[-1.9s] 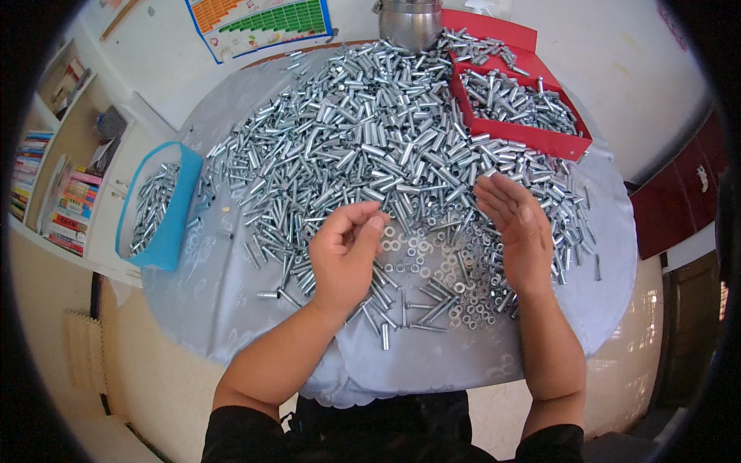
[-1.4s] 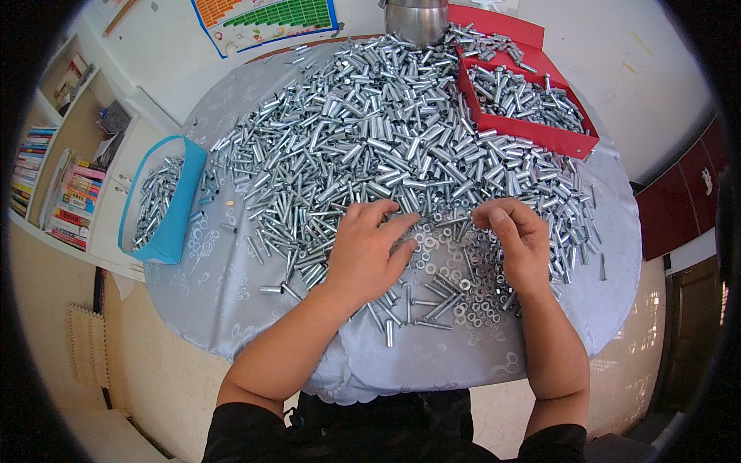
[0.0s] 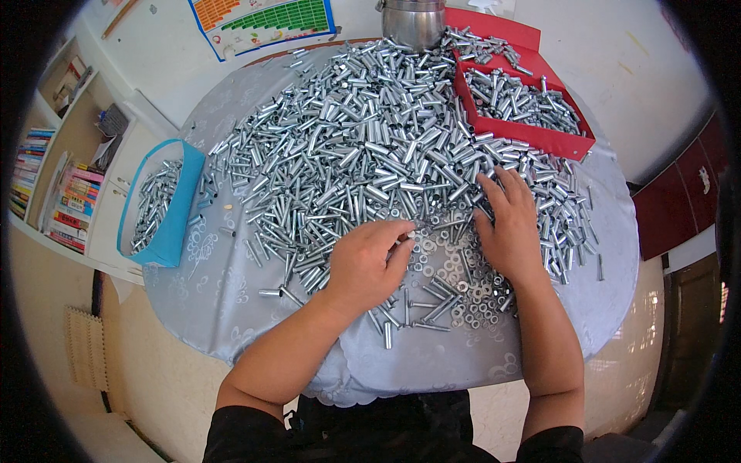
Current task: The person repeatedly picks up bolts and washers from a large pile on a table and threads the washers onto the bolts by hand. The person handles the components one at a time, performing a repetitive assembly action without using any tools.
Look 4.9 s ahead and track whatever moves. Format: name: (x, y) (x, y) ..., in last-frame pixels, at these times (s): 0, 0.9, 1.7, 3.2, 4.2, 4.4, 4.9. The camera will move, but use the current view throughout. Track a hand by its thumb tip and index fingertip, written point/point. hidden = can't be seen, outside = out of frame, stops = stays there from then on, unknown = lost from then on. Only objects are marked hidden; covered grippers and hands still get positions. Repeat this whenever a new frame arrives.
silver threaded bolt: (411, 235) (417, 230) (424, 231) (426, 239) stops
silver metal sleeve: hidden (456, 222) (449, 227) (429, 239) stops
flat metal washer: hidden hidden hidden hidden (452, 268) (459, 250) (453, 241)
left hand: (409, 244)/(411, 229) (399, 231)/(402, 220) (408, 236)/(413, 223) (414, 247)/(418, 232) stops
right hand: (488, 213)/(488, 181) (465, 227)/(465, 209) (460, 237)/(461, 223) (457, 249)/(461, 245) (465, 268)/(462, 260) (464, 255)/(466, 248) (458, 244)/(459, 240)

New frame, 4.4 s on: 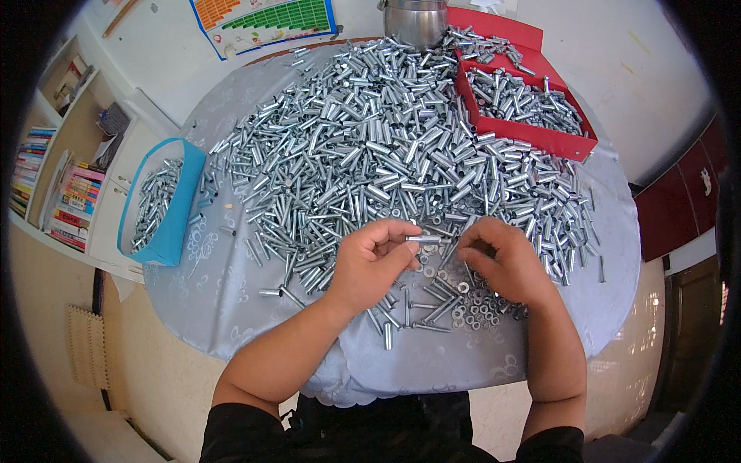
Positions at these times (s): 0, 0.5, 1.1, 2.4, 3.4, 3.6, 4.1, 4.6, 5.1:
flat metal washer: (460, 250) (454, 242) (446, 237) (440, 229) (443, 233) (442, 233) (446, 237) (449, 241) (448, 244)
right hand: (465, 255)/(467, 249) (459, 245)/(460, 240) (456, 248)/(455, 234) (467, 285)/(462, 276) (461, 272)/(464, 266) (462, 258)/(465, 250) (460, 241)/(461, 236) (455, 250)/(457, 239) (455, 253)/(455, 244)

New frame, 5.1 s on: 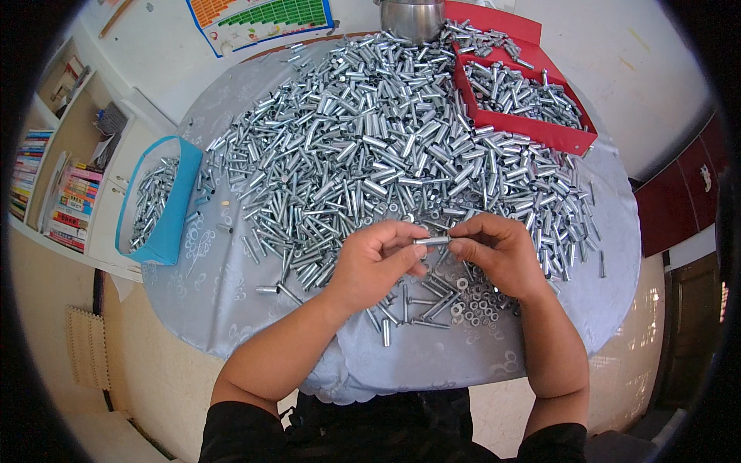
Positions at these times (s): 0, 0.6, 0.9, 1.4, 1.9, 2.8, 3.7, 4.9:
silver threaded bolt: (433, 241) (406, 209) (414, 216) (427, 226) (431, 229) (431, 235) hidden (435, 240)
silver metal sleeve: (432, 241) (404, 210) (411, 217) (424, 226) (427, 229) (429, 235) hidden (434, 240)
flat metal washer: (447, 240) (418, 206) (426, 214) (440, 224) (444, 228) (446, 234) hidden (450, 240)
small spring washer: (449, 240) (420, 206) (429, 214) (442, 224) (446, 228) (449, 234) hidden hidden
small hex nut: hidden hidden (434, 260) (454, 221) (454, 227) (453, 234) (455, 238) (455, 240)
left hand: (419, 250)/(424, 236) (392, 221)/(395, 207) (400, 226)/(403, 213) (408, 235)/(412, 222) (412, 239)/(416, 225) (414, 245)/(421, 230) unknown
right hand: (454, 248)/(454, 239) (449, 264)/(433, 250) (444, 270)/(438, 256) (458, 235)/(456, 218) (457, 238)/(455, 224) (453, 237)/(453, 229) (451, 249)/(455, 235) (451, 252)/(456, 243)

